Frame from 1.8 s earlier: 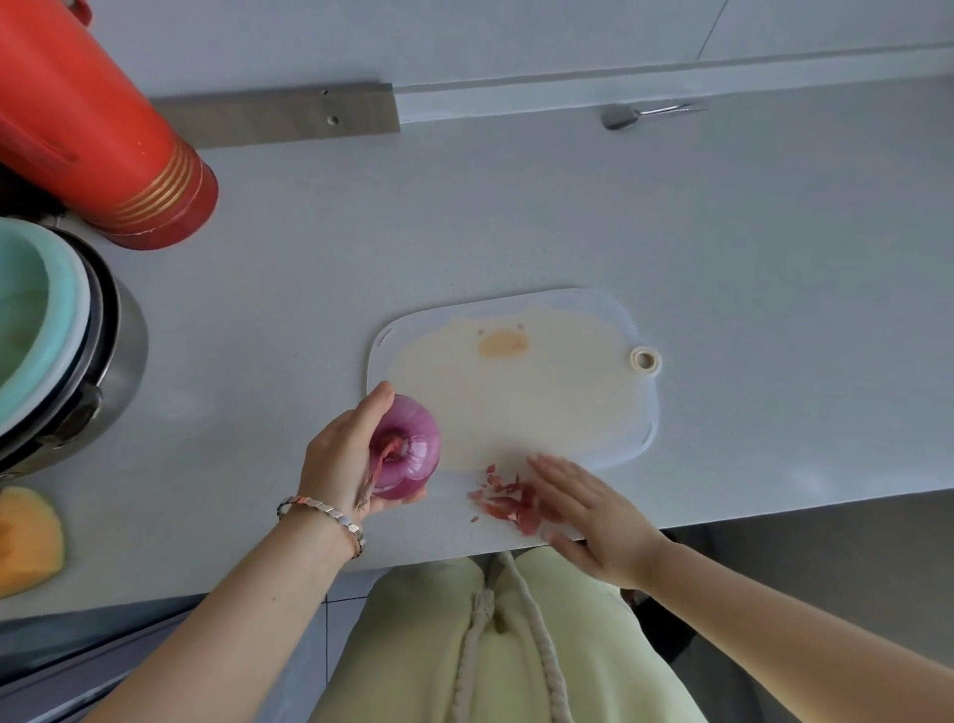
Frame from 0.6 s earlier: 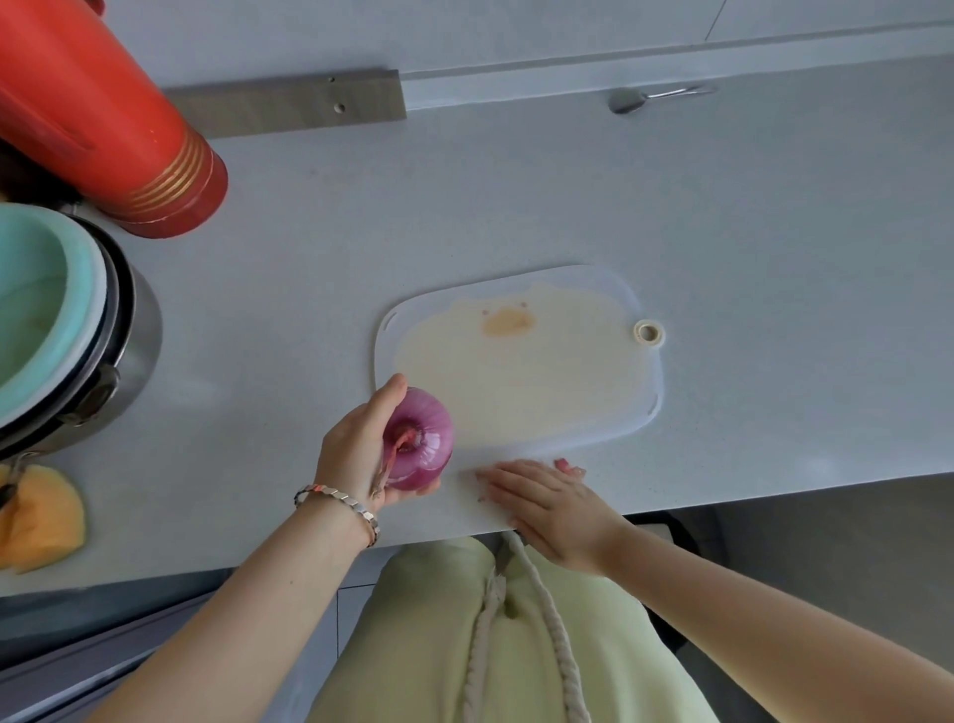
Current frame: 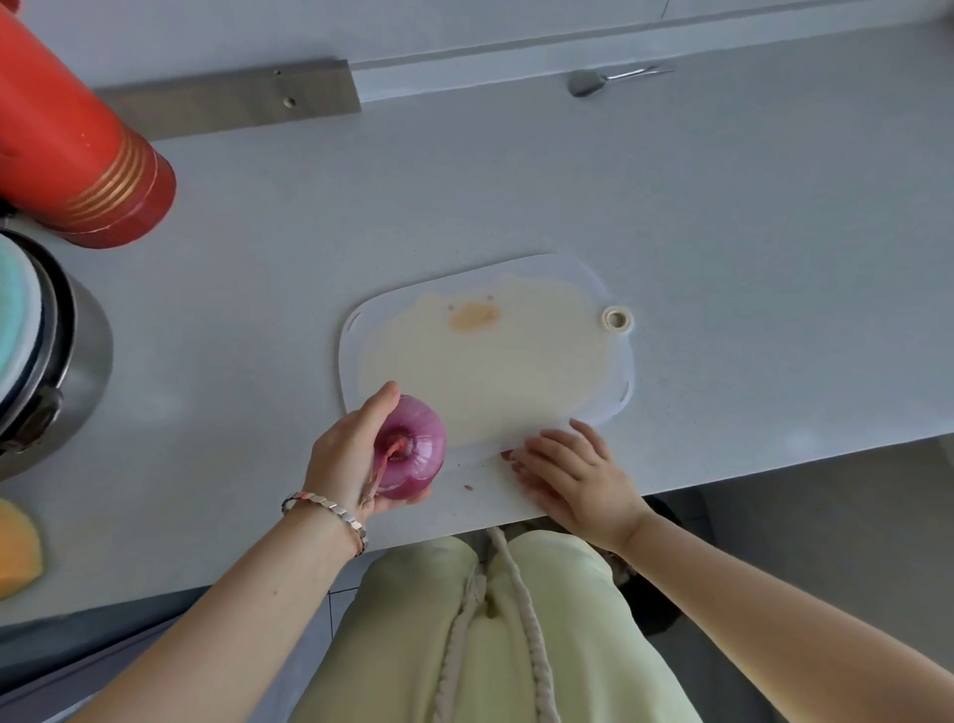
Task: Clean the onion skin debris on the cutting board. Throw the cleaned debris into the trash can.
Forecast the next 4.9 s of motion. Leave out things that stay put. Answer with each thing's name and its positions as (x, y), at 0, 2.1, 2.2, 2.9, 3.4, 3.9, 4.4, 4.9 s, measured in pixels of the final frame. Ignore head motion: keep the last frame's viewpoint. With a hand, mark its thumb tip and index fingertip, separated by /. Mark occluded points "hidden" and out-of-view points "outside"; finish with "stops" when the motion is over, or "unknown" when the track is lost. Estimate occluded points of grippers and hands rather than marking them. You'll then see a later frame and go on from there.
peeled red onion: (407, 447) (809, 536) (802, 535) (514, 423) (399, 433) (408, 422) (408, 415) (397, 432)
pile of red onion skins: (522, 467) (743, 572) (743, 572) hidden hidden hidden hidden hidden
small onion skin scraps: hidden (557, 474) (557, 474) (557, 474) (513, 462) (488, 461) (480, 466) (480, 468)
left hand: (406, 383)/(419, 412) (856, 497)/(817, 514) (838, 491)/(813, 509) (530, 360)/(527, 393) (402, 369)/(425, 429) (425, 364)/(431, 419) (426, 356)/(434, 406) (413, 372)/(420, 424)

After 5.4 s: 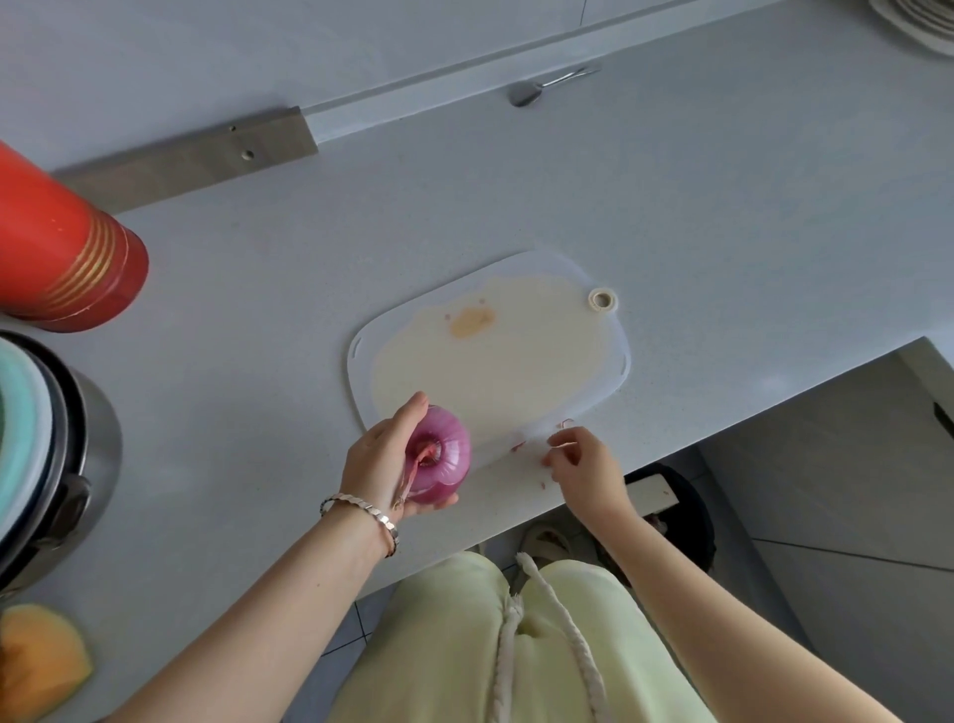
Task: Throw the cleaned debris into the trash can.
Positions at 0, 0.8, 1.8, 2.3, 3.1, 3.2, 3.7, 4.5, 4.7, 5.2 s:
peeled red onion: (435, 453) (437, 457) (446, 442) (460, 460) (482, 456) (482, 459) (483, 457) (470, 459) (468, 459) (472, 450)
small onion skin scraps: (563, 444) (571, 425) (538, 482) (542, 507) (564, 457) (569, 457) (537, 508) hidden hidden hidden
left hand: (434, 394)/(453, 428) (437, 401)/(451, 432) (436, 385)/(459, 416) (451, 405)/(473, 433) (476, 397)/(494, 426) (477, 399)/(495, 430) (478, 398)/(498, 429) (465, 398)/(486, 429) (460, 397)/(484, 428) (469, 389)/(489, 422)
right hand: (559, 447)/(546, 443) (558, 420)/(558, 432) (538, 515)/(535, 481) (541, 494)/(540, 501) (557, 452)/(588, 505) (557, 459)/(581, 506) (559, 520)/(564, 546) (558, 441)/(602, 491) (533, 441)/(587, 474) (615, 443)/(631, 497)

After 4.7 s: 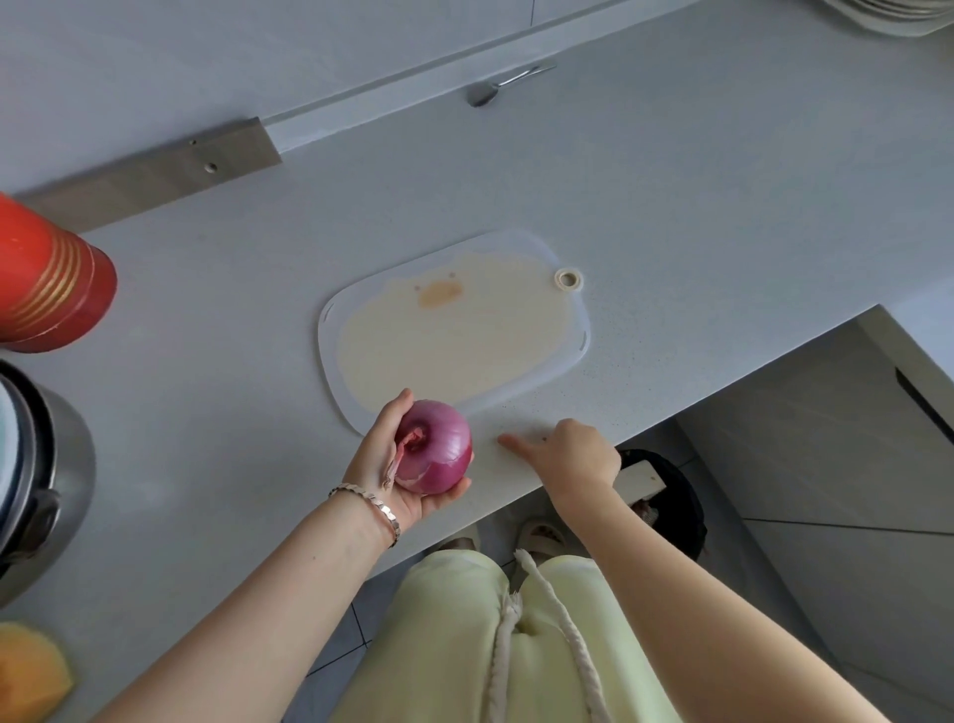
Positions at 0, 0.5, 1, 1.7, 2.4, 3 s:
peeled red onion: (432, 447) (436, 438) (632, 426) (756, 431) (749, 432) (546, 313)
left hand: (420, 387)/(448, 417) (429, 379)/(453, 411) (646, 374)/(647, 405) (780, 385)/(762, 415) (778, 383)/(751, 417) (579, 310)/(552, 295)
right hand: (503, 429)/(556, 457) (583, 426)/(601, 477) (723, 491)/(707, 504) (732, 501)/(721, 509) (738, 535)/(728, 502) (663, 319)/(637, 316)

